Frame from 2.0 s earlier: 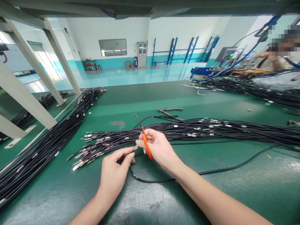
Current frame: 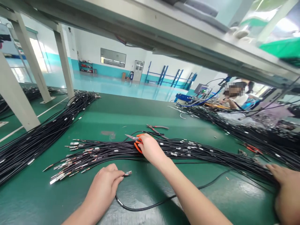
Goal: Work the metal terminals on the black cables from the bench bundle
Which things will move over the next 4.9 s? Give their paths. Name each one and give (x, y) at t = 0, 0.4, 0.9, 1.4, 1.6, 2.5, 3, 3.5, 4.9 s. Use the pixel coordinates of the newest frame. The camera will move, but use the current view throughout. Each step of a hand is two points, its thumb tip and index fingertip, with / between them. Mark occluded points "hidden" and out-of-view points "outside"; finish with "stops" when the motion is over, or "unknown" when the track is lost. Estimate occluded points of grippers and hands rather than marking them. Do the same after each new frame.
orange-handled scissors: (137, 141) (123, 135) (125, 135) stops
thin black metal tool: (154, 133) (154, 133) (154, 132) (155, 160) (155, 172) (158, 183) stops
black cable with metal terminals: (162, 202) (165, 213) (170, 215) (164, 213) (162, 215) (160, 218) stops
left hand: (121, 173)/(127, 178) (124, 180)/(131, 188) (126, 178)/(132, 180) (127, 179)/(132, 183) stops
right hand: (141, 142)/(136, 140) (126, 133)/(124, 132) (150, 132)/(152, 131) (156, 158)/(152, 156) (156, 174)/(146, 165) (148, 183)/(139, 178) (145, 183)/(138, 178) (147, 183)/(139, 178) (147, 185)/(139, 180)

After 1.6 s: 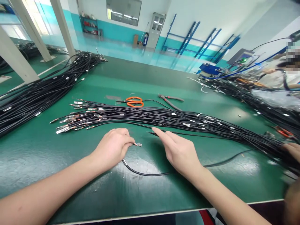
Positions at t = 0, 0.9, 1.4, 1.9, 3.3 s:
thin black metal tool: (164, 137) (166, 147) stops
right hand: (163, 140)/(154, 131) (153, 146)/(144, 142) (151, 146)/(144, 142) (152, 146)/(144, 142) (153, 148)/(144, 143)

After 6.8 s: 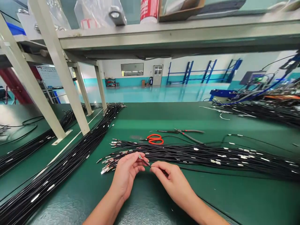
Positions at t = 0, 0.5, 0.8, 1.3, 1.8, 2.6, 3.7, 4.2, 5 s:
black cable with metal terminals: (204, 201) (198, 193) (196, 191) (196, 192) (217, 212) outside (205, 220) (219, 203) (202, 212)
left hand: (141, 152)/(146, 154) (139, 150)/(144, 157) (139, 151)/(144, 158) (139, 151)/(145, 158) (150, 160)/(155, 163) (159, 170)/(159, 178) (156, 169)/(156, 173) unknown
right hand: (153, 166)/(152, 175) (154, 167)/(150, 173) (153, 168)/(149, 173) (152, 168)/(150, 173) (154, 164)/(152, 176) (159, 161)/(167, 171) (158, 160)/(157, 167) (147, 195)/(148, 194) (143, 205)/(138, 214)

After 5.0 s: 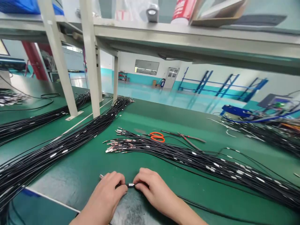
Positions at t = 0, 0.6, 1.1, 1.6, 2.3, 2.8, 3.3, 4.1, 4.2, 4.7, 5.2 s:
black cable with metal terminals: (187, 201) (171, 202) (176, 205) stops
black cable with metal terminals: hidden hidden (172, 159) (185, 198) (183, 199) (181, 197) (181, 197) (180, 202) stops
left hand: (123, 188)/(128, 193) (116, 183)/(121, 191) (133, 157)/(134, 153) (159, 152)/(158, 158) (158, 155)/(157, 162) (159, 156)/(160, 155) (158, 155)/(159, 154) (159, 157)/(158, 155) (159, 157)/(157, 157) stops
right hand: (138, 183)/(133, 188) (155, 155)/(151, 155) (159, 151)/(155, 153) (165, 148)/(161, 149) (164, 150)/(165, 158) (163, 151)/(163, 158) (161, 153)/(161, 160) stops

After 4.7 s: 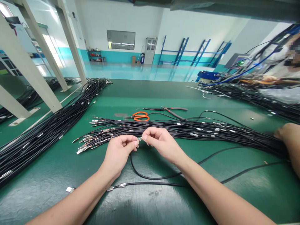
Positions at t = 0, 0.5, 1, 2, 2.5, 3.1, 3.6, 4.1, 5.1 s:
black cable with metal terminals: (171, 176) (171, 178) (151, 168) (181, 166) (186, 170) (193, 176) (161, 182) stops
black cable with metal terminals: hidden hidden hidden hidden hidden hidden hidden (153, 135) (150, 150)
left hand: (140, 141)/(140, 141) (141, 142)/(140, 142) (119, 140)/(118, 128) unknown
right hand: (143, 136)/(145, 141) (143, 137)/(145, 140) (132, 161)/(130, 165) (118, 178)/(113, 179) unknown

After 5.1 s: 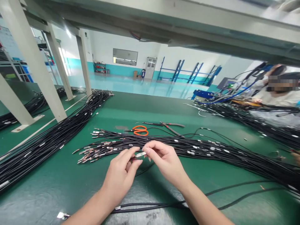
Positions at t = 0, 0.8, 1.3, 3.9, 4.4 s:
black cable with metal terminals: (149, 167) (151, 177) (153, 184) hidden hidden
left hand: (137, 158)/(141, 153) (143, 159)/(143, 160) (143, 157)/(141, 166) unknown
right hand: (145, 148)/(144, 153) (144, 147)/(150, 158) (144, 148)/(149, 160) unknown

